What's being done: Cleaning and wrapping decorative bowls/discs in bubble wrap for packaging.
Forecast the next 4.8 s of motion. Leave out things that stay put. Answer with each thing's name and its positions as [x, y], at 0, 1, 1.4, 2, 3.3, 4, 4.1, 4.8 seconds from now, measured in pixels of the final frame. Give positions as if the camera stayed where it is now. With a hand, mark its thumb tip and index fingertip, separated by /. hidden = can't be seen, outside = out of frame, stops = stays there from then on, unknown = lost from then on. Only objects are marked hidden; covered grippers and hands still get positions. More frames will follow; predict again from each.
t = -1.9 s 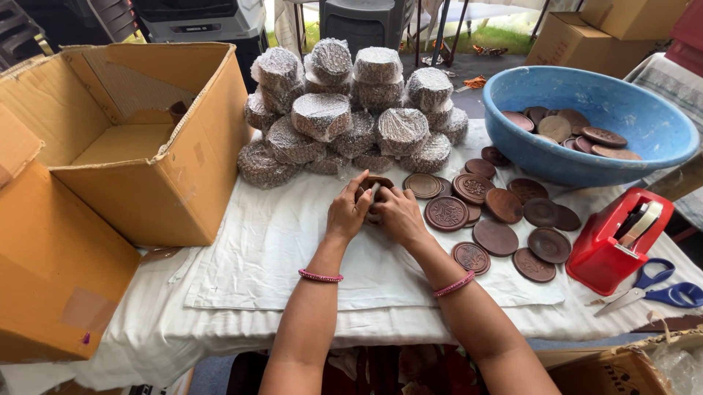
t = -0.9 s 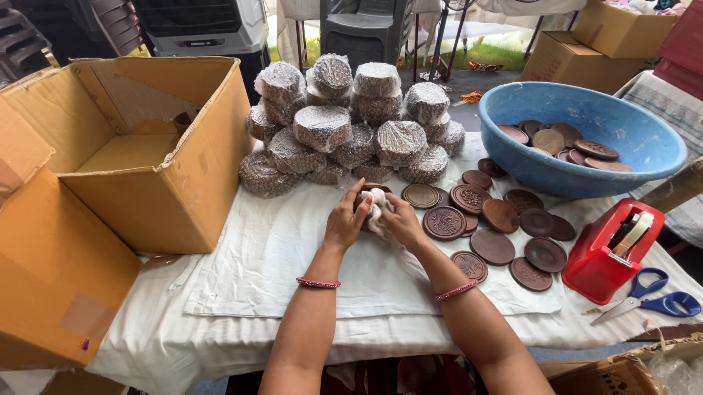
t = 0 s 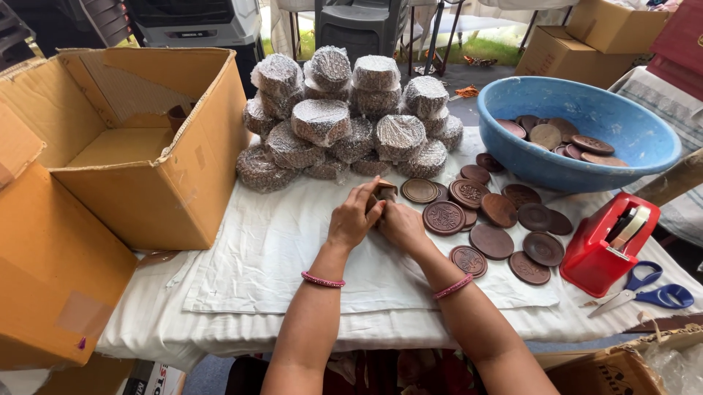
brown wooden bowl-shaped holder: [381, 197] [363, 199] [361, 208] [371, 209] hidden [361, 209] [363, 211] [367, 215]
white wiping cloth: [386, 194] [374, 176] [378, 170] [380, 187] [365, 184] [367, 187] [368, 192] [381, 201]
left hand: [380, 200]/[373, 176] [341, 182]/[367, 187] [349, 187]/[364, 184] [349, 191]/[382, 181] [335, 183]/[372, 176] [328, 184]/[365, 174] [335, 191]/[366, 177] [343, 193]/[380, 192]
right hand: [379, 213]/[388, 204] [390, 198]/[387, 174] [367, 206]/[375, 172] [373, 199]/[371, 181] [370, 204]/[383, 171] [355, 228]/[366, 186] [355, 222]/[370, 182] [382, 195]/[379, 179]

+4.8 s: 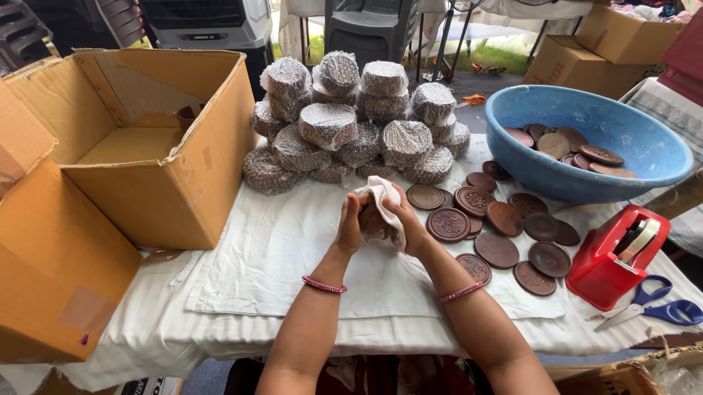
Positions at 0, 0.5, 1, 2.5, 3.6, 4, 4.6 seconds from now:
white wiping cloth: [386, 204] [381, 202] [392, 199] [387, 194] [403, 224] [379, 187] [378, 183]
left hand: [348, 195]/[385, 195] [340, 194]/[376, 187] [390, 215]/[378, 222] [367, 194]/[381, 193] [378, 198]/[386, 203] [369, 194]/[379, 198] [356, 189]/[370, 187]
right hand: [387, 197]/[384, 181] [372, 213]/[388, 176] [403, 187]/[398, 187] [401, 191]/[393, 188] [410, 193]/[398, 200] [381, 200]/[382, 183] [380, 199]/[384, 169]

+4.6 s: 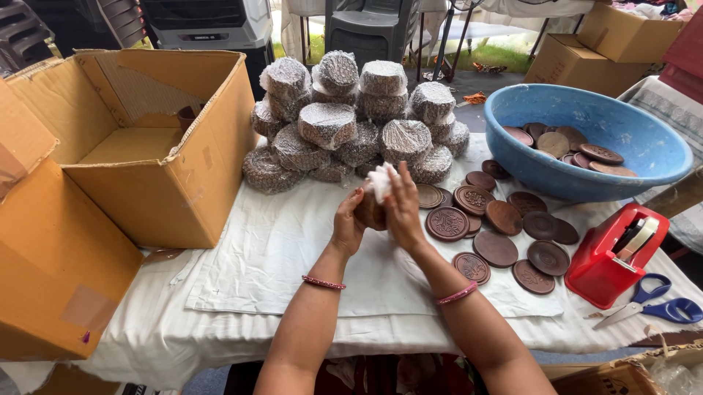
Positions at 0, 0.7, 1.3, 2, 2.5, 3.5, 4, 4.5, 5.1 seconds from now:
brown wooden bowl-shaped holder: [370, 210] [356, 186] [375, 194] [379, 210] [385, 212] [369, 212] [361, 195] [374, 201] [380, 202]
white wiping cloth: [380, 181] [383, 220] [370, 196] [383, 184] [404, 210] [376, 193] [390, 202] [385, 205] [412, 204]
left hand: [358, 188]/[372, 186] [382, 197]/[374, 183] [355, 191]/[389, 187] [382, 197]/[391, 191] [370, 191]/[391, 191] [342, 188]/[382, 187] [331, 186]/[356, 182] [357, 191]/[383, 194] [382, 202]/[388, 199]
right hand: [382, 197]/[386, 167] [399, 187]/[377, 203] [368, 210]/[367, 203] [388, 193]/[390, 178] [411, 183]/[399, 186] [368, 223]/[365, 199] [391, 210]/[387, 208] [368, 220]/[372, 190] [416, 182]/[414, 183]

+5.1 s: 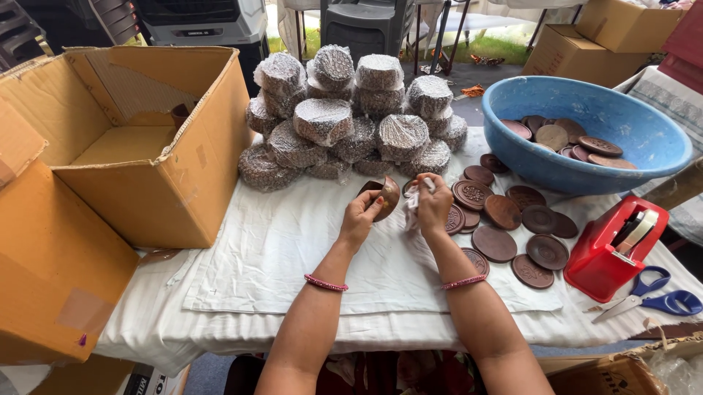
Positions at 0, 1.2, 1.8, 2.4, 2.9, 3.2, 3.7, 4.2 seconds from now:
brown wooden bowl-shaped holder: [380, 199] [387, 213] [367, 186] [371, 206] [384, 205] [367, 198] [384, 207] [368, 183]
white wiping cloth: [413, 201] hidden [386, 237] [392, 217] [397, 200] [373, 186] [398, 202] [356, 202]
left hand: [382, 199]/[389, 195] [398, 228]/[394, 215] [393, 203]/[374, 183] [360, 186]/[386, 184] [377, 194]/[390, 185] [334, 185]/[372, 177] [377, 193]/[395, 190] [333, 184]/[363, 179]
right hand: [417, 179]/[414, 179] [389, 194]/[382, 182] [385, 197]/[375, 192] [372, 205]/[367, 185] [412, 180]/[411, 183] [362, 205]/[363, 191] [414, 180]/[399, 178] [370, 217]/[361, 215]

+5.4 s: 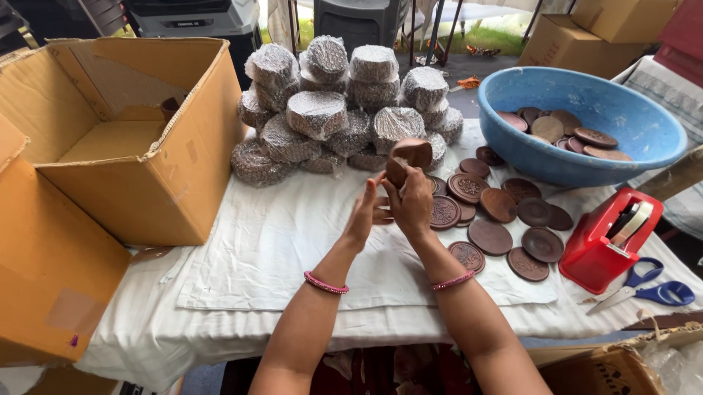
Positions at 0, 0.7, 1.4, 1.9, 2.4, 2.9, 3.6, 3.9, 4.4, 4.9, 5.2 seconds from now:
brown wooden bowl-shaped holder: [408, 162] [375, 203] [357, 189] [353, 216] [357, 207] [354, 210] [351, 199] [356, 207] [370, 200] [356, 200] [365, 204]
white wiping cloth: hidden [382, 176] [368, 178] [351, 204] [339, 217] [334, 219] [357, 211] [364, 203] [368, 196] [372, 189] [373, 239]
left hand: [363, 182]/[381, 175] [380, 194]/[361, 175] [340, 179]/[347, 164] [384, 303]/[453, 312] outside outside [333, 179]/[351, 169] [344, 183]/[361, 184] [371, 196]/[364, 169] [344, 185]/[344, 169] [369, 203]/[357, 170]
right hand: [385, 181]/[405, 166] [399, 183]/[381, 182] [355, 202]/[362, 190] [338, 232]/[354, 195] [331, 239]/[334, 212] [327, 241]/[339, 223] [355, 214]/[347, 206] [374, 215]/[360, 202] [374, 208]/[372, 192] [371, 211]/[365, 191] [370, 216]/[364, 213]

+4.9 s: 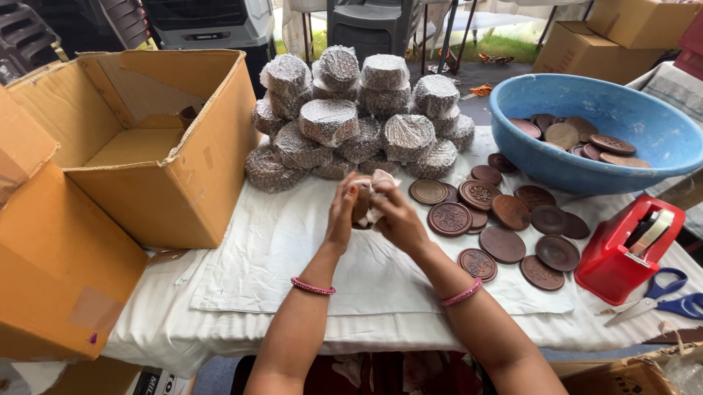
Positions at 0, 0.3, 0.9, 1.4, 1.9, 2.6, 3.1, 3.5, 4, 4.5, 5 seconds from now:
brown wooden bowl-shaped holder: [362, 203] [371, 207] [369, 225] [378, 211] [380, 214] [382, 210] [383, 210] [381, 216] [368, 210] [369, 215] [382, 225]
white wiping cloth: [378, 192] [380, 243] [386, 193] [396, 213] [397, 210] [394, 193] [393, 189] [386, 195] [387, 193] [381, 205] [392, 200]
left hand: [350, 188]/[351, 172] [375, 206]/[363, 173] [372, 201]/[378, 190] [388, 214]/[377, 180] [369, 219]/[379, 193] [388, 223]/[381, 191] [389, 233]/[378, 195] [389, 229]/[379, 198] [379, 216]/[365, 185] [372, 221]/[366, 184] [381, 229]/[376, 192]
right hand: [377, 214]/[371, 194] [376, 219]/[371, 216] [385, 206]/[384, 184] [388, 209]/[391, 190] [398, 208]/[394, 190] [400, 206]/[396, 185] [404, 204]/[401, 187] [404, 204]/[398, 189] [413, 203]/[400, 181] [392, 212]/[389, 185] [396, 210]/[387, 187]

